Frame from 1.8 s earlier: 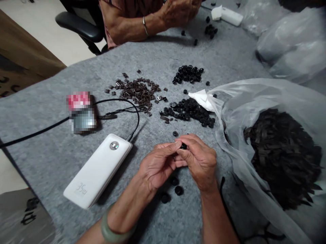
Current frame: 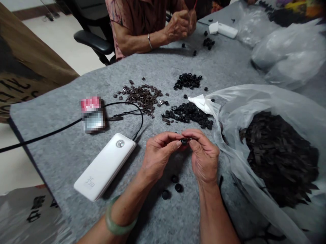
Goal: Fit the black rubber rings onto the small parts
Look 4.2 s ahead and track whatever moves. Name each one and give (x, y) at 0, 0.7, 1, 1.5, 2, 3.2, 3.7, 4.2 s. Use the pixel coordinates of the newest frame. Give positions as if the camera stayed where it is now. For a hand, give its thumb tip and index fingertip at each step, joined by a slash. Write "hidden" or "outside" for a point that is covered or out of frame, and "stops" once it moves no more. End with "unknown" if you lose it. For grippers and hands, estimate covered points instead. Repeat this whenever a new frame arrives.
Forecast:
left hand: (185, 142)/(183, 139) (180, 139)/(182, 136) (181, 142)/(184, 137) (181, 141)/(186, 139) (191, 147)/(180, 147) unknown
right hand: (189, 141)/(184, 137) (185, 142)/(182, 138) (184, 143)/(184, 138) (180, 145)/(181, 145) (181, 146)/(184, 153) unknown

